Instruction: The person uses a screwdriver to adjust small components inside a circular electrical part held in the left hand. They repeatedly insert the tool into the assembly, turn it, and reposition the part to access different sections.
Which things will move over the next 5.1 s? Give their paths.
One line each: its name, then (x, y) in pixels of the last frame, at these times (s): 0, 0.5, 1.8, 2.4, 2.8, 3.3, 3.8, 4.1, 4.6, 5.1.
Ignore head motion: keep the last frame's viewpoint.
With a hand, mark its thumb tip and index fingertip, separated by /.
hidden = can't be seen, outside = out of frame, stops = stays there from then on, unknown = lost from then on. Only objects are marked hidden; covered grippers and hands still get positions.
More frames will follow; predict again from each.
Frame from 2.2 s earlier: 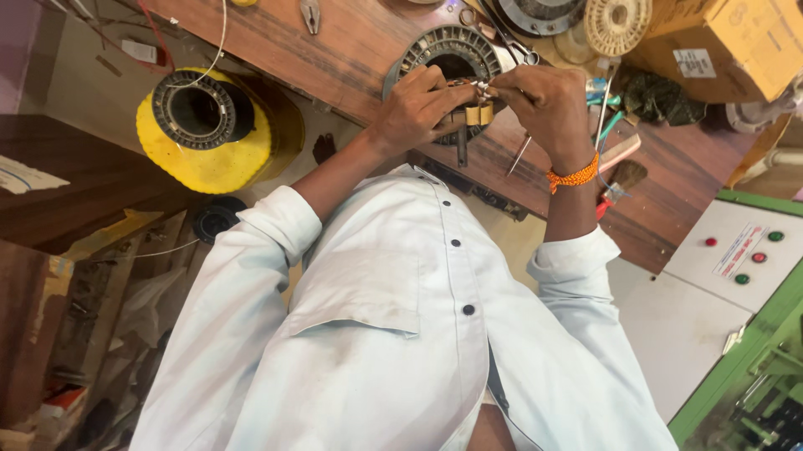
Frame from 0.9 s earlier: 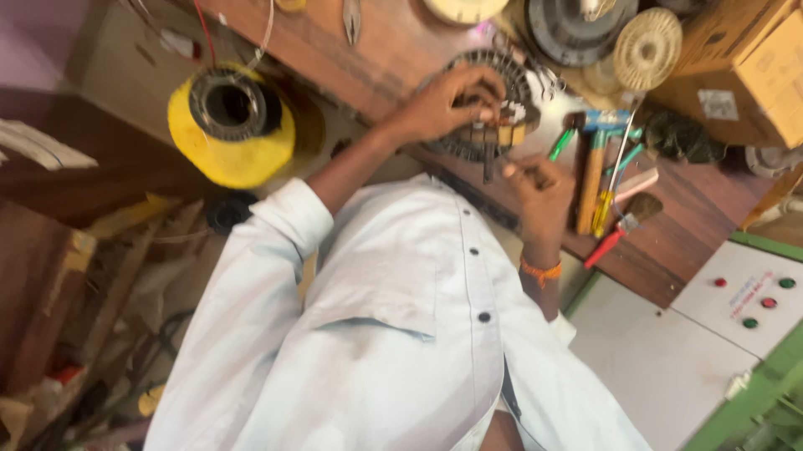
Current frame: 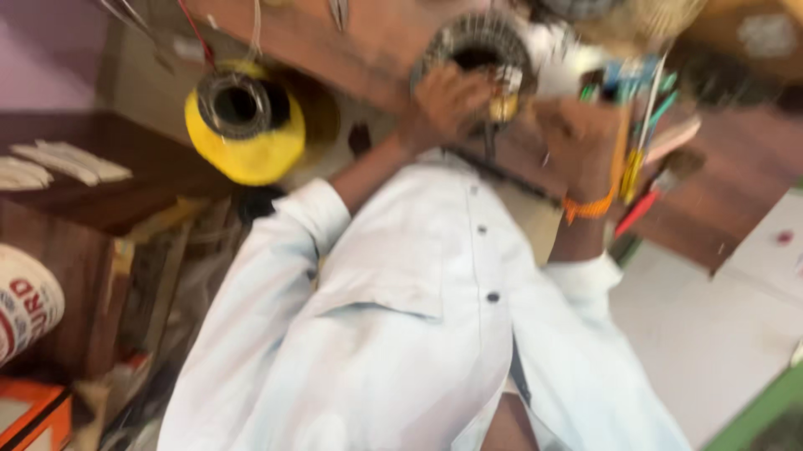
left hand: (483, 118)/(493, 91) (494, 112)/(486, 89) (487, 102)/(487, 51) (507, 129)/(509, 62) (493, 109)/(501, 78) (496, 115)/(484, 69) (488, 89)/(482, 14) (484, 95)/(494, 29) (497, 123)/(509, 71) (490, 111)/(491, 94)
right hand: (542, 107)/(545, 112) (535, 70)/(535, 73) (511, 146)/(518, 147) (513, 162)/(514, 164) (554, 97)/(562, 98) (505, 13)/(512, 5) (511, 68)/(529, 70) (510, 142)/(519, 148) (502, 155)/(508, 164) (530, 75)/(541, 76)

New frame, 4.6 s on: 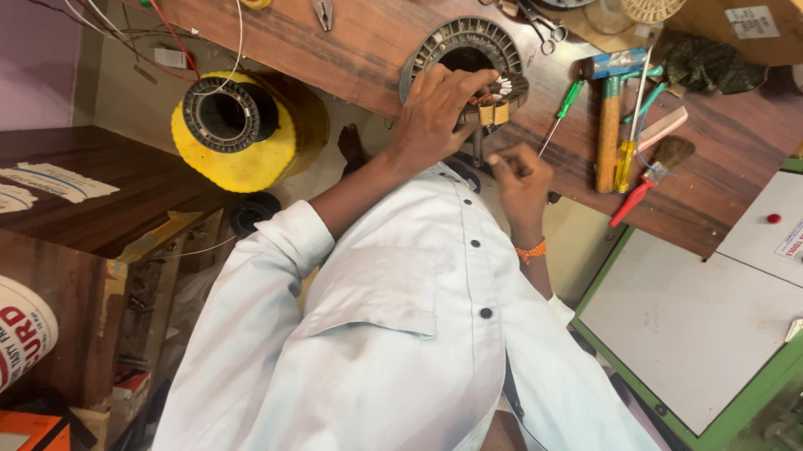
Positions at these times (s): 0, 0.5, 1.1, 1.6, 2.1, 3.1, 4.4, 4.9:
left hand: (485, 125)/(494, 73) (478, 112)/(477, 96) (448, 76)/(436, 46) (467, 96)/(457, 41) (480, 120)/(492, 68) (476, 110)/(480, 80) (485, 139)/(481, 75) (491, 127)/(494, 95)
right hand: (492, 155)/(498, 163) (515, 75)/(526, 76) (477, 14)/(485, 12) (501, 127)/(510, 131) (487, 164)/(490, 171) (509, 74)/(512, 73) (495, 146)/(500, 155) (540, 116)/(541, 114)

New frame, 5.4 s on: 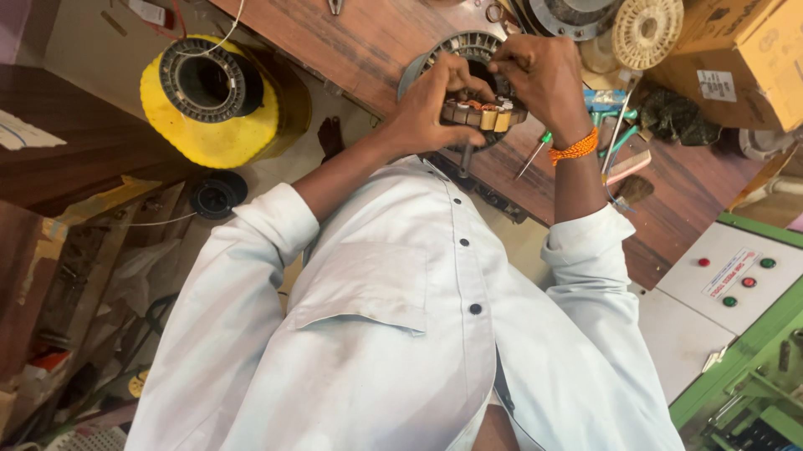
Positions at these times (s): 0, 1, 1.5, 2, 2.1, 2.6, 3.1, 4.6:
left hand: (479, 134)/(470, 88) (480, 113)/(510, 54) (479, 133)/(495, 105) (464, 127)/(484, 99) (467, 128)/(479, 100) (477, 95)/(473, 43) (482, 98)/(502, 40) (479, 122)/(464, 60)
right hand: (495, 60)/(499, 53) (492, 167)/(497, 176) (517, 161)/(522, 163) (511, 88)/(516, 87) (509, 75)/(511, 72) (494, 63)/(497, 61) (498, 152)/(505, 161) (501, 38)/(504, 34)

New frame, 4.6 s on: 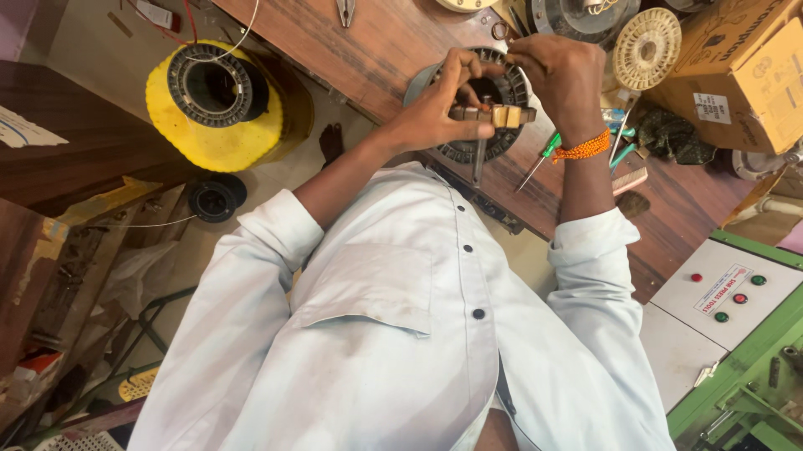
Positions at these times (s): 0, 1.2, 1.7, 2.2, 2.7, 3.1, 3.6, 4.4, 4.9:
round motor stator with copper windings and shaft: (487, 114) (495, 136) (488, 120) (483, 118) (482, 126) (472, 121) (477, 117) (478, 125) (487, 127)
left hand: (491, 132)/(477, 72) (498, 167)/(516, 90) (483, 127)/(502, 105) (494, 152)/(489, 84) (475, 160)/(491, 93) (476, 147)/(485, 85) (475, 130)/(484, 105) (481, 109)/(484, 36) (485, 137)/(512, 52)
right hand: (513, 53)/(516, 49) (498, 180)/(501, 187) (539, 113)/(546, 113) (513, 63)/(519, 59) (534, 149)/(540, 154) (470, 205)/(472, 208) (515, 87)/(525, 93) (489, 102)/(503, 104) (475, 177)/(479, 184)

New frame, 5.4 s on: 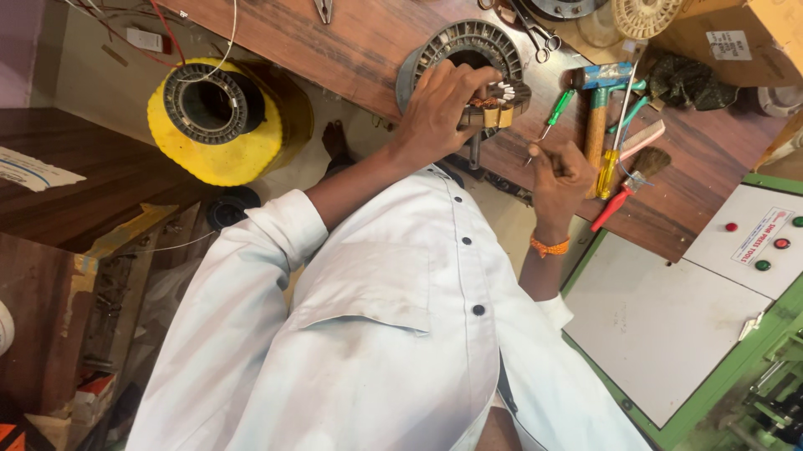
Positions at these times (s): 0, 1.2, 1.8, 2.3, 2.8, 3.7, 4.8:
round motor stator with copper windings and shaft: (481, 106) (456, 111) (472, 119) (478, 115) (476, 111) (472, 117) (467, 114)
left hand: (484, 122)/(492, 75) (444, 82)/(427, 66) (468, 111)/(464, 52) (494, 143)/(498, 89) (483, 131)/(480, 101) (474, 107)/(465, 40) (475, 139)/(477, 84)
right hand: (529, 144)/(536, 146) (469, 53)/(470, 50) (487, 149)/(494, 150) (485, 167)/(491, 171) (525, 103)/(538, 106) (480, 99)/(497, 91) (483, 169)/(474, 176)

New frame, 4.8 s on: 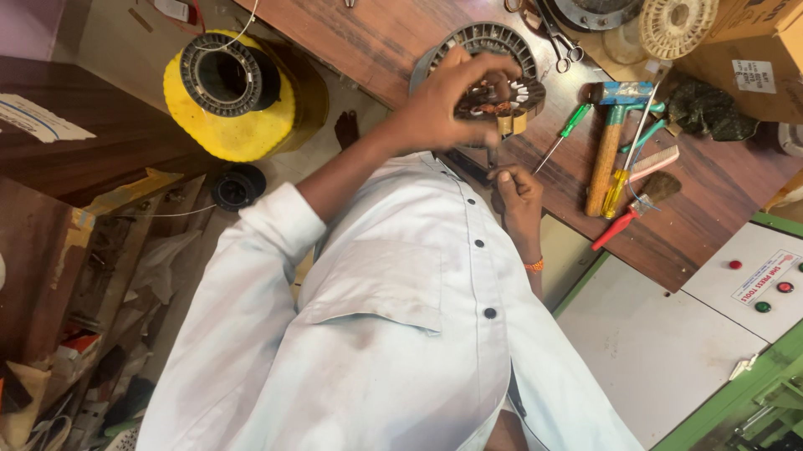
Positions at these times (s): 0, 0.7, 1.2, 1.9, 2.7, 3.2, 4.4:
round motor stator with copper windings and shaft: (496, 111) (474, 111) (482, 111) (502, 115) (505, 116) (499, 116) (504, 121)
left hand: (501, 138)/(509, 82) (469, 125)/(483, 100) (484, 126)/(477, 102) (492, 101)/(492, 68) (511, 132)/(518, 103) (506, 129)/(504, 102) (496, 109)/(508, 85)
right hand: (502, 173)/(491, 179) (519, 116)/(520, 112) (504, 44)/(504, 41) (515, 131)/(523, 131) (537, 162)/(541, 166) (543, 88)/(549, 90) (516, 167)/(521, 176)

